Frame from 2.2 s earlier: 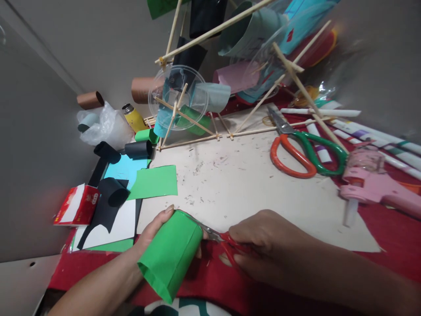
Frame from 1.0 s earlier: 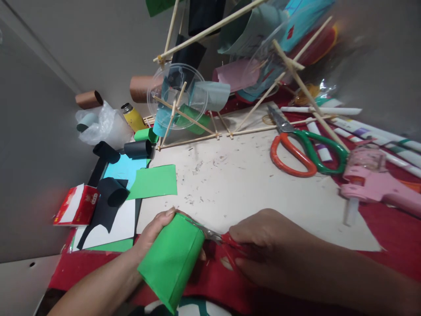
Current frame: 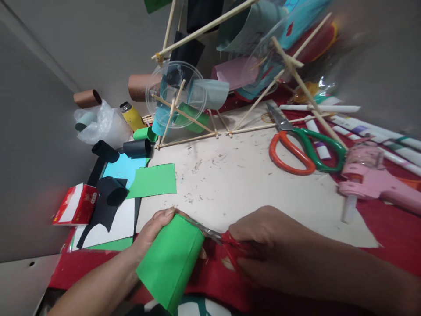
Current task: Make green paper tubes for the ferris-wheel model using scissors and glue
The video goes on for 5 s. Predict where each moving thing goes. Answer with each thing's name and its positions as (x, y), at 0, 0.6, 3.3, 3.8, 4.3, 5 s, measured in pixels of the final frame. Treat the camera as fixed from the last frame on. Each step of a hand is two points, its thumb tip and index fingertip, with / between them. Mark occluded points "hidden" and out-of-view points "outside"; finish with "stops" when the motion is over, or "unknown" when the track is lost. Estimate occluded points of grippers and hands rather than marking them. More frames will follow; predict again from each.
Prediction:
green paper cup-shaped tube: (171, 262) (174, 265) hidden (176, 268) (172, 254) (171, 253)
right hand: (242, 254)/(260, 267) (244, 253)/(264, 268) (249, 265)/(270, 276) (251, 264)/(270, 276) (240, 251)/(263, 267) (239, 250)/(258, 265)

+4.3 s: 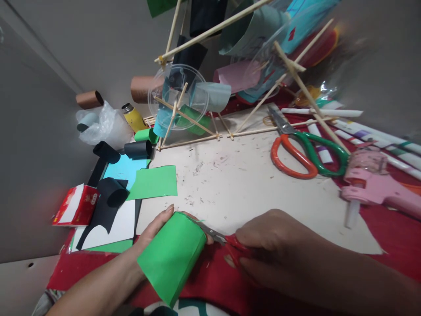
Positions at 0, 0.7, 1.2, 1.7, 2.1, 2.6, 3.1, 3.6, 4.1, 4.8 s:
green paper cup-shaped tube: (172, 257) (172, 257) (171, 257) (175, 260) (177, 266) (176, 268) (174, 269) (175, 270) stops
left hand: (172, 206)/(193, 223) (170, 206)/(200, 232) (171, 206)/(196, 228) (177, 206)/(194, 227) (177, 210)/(192, 226) (178, 210)/(191, 229) (178, 211)/(194, 235) (179, 211)/(194, 234) (179, 211)/(194, 231) (183, 215)/(198, 233)
right hand: (242, 255)/(265, 273) (241, 254)/(260, 270) (238, 254)/(260, 267) (243, 260)/(263, 272) (244, 263)/(258, 275) (249, 267)/(263, 282) (248, 264)/(268, 279) (248, 269)/(262, 286) (248, 266)/(265, 281) (247, 265)/(264, 282)

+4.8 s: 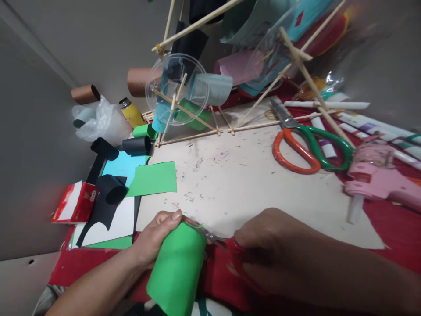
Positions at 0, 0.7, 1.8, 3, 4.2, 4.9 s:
green paper cup-shaped tube: (177, 268) (168, 259) (172, 261) (168, 260) (173, 264) (176, 268)
left hand: (183, 212)/(198, 229) (175, 200)/(198, 224) (175, 201)/(201, 231) (173, 201)/(197, 226) (177, 205)/(201, 239) (181, 208)/(202, 246)
right hand: (248, 261)/(265, 277) (248, 257)/(269, 272) (244, 256)/(260, 268) (246, 255)/(265, 270) (246, 258)/(262, 273) (243, 258)/(259, 274)

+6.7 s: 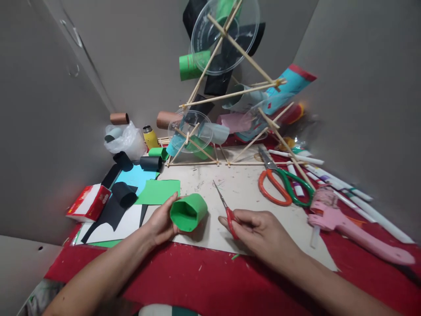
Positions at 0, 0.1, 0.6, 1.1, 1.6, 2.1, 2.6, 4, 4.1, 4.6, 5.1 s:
green paper cup-shaped tube: (189, 213) (201, 211) (193, 197) (193, 197) (193, 197) (193, 197) (197, 190) (192, 179) (193, 179) (194, 183) (196, 182)
small red-handled scissors: (228, 211) (225, 212) (218, 221) (207, 252) (207, 270) (258, 242) (268, 231) (227, 202) (227, 204) (221, 207) (214, 209)
left hand: (179, 193)/(194, 203) (181, 192)/(194, 198) (172, 199)/(172, 187) (198, 245)/(189, 265) (158, 287)/(148, 295) (183, 217)/(187, 201) (202, 203)/(193, 210) (183, 165)/(187, 168) (183, 165)/(187, 169) (184, 168)/(192, 172) (184, 169)/(192, 172)
right hand: (222, 221)/(243, 236) (220, 221)/(240, 236) (214, 231)/(235, 244) (222, 266)/(228, 273) (223, 283)/(237, 290) (243, 247)/(265, 274) (250, 225)/(266, 252) (230, 207)/(237, 211) (227, 208)/(237, 215) (228, 215)/(232, 217) (231, 195)/(229, 194)

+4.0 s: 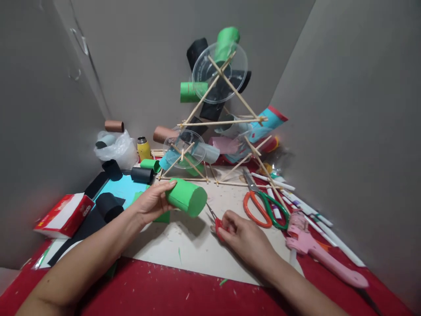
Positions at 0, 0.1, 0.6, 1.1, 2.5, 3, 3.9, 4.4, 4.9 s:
green paper cup-shaped tube: (186, 197) (186, 196) (187, 199) (188, 199) (216, 228) (212, 224) (226, 214) (217, 231) (220, 236)
small red-handled scissors: (216, 221) (216, 223) (210, 227) (206, 228) stops
left hand: (179, 182)/(182, 184) (178, 181)/(182, 185) (178, 184)/(185, 189) (178, 185)/(185, 188) (221, 242)/(223, 252) (222, 238)/(225, 240) (209, 240)/(201, 195) (230, 259)/(223, 214) (229, 263)/(223, 213)
right hand: (219, 227)/(226, 232) (216, 228)/(226, 236) (216, 235)/(220, 238) (222, 215)/(220, 214) (231, 244)/(231, 203) (249, 224)/(237, 194) (232, 204)/(214, 209) (218, 216)/(201, 228) (224, 211)/(204, 218)

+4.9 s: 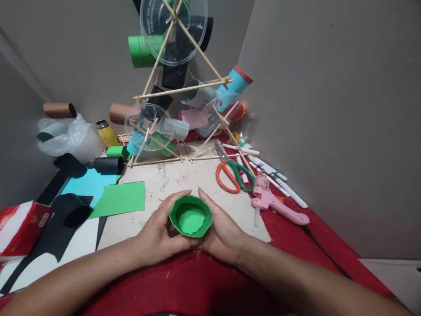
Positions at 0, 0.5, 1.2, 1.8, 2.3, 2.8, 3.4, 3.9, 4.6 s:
green paper cup-shaped tube: (191, 217) (207, 230) (210, 242) (213, 229) (192, 212) (155, 181) (153, 181) (155, 180) (160, 194)
small red-handled scissors: (179, 211) (179, 211) (179, 211) (179, 211) (179, 211) (179, 211) (188, 212) (195, 225) (197, 190)
left hand: (199, 242)/(191, 193) (192, 243)/(185, 194) (185, 245)/(186, 200) (180, 228)/(185, 193) (198, 240)/(180, 184) (167, 192)/(167, 186) (161, 189)/(163, 183) (163, 189)/(165, 178) (171, 205)/(161, 177)
right hand: (195, 190)/(176, 201) (198, 184)/(171, 196) (202, 185)/(181, 199) (203, 181)/(182, 195) (193, 195)/(176, 206) (186, 199)/(181, 202) (194, 214)/(196, 217) (201, 229)/(205, 231) (190, 197)/(202, 208)

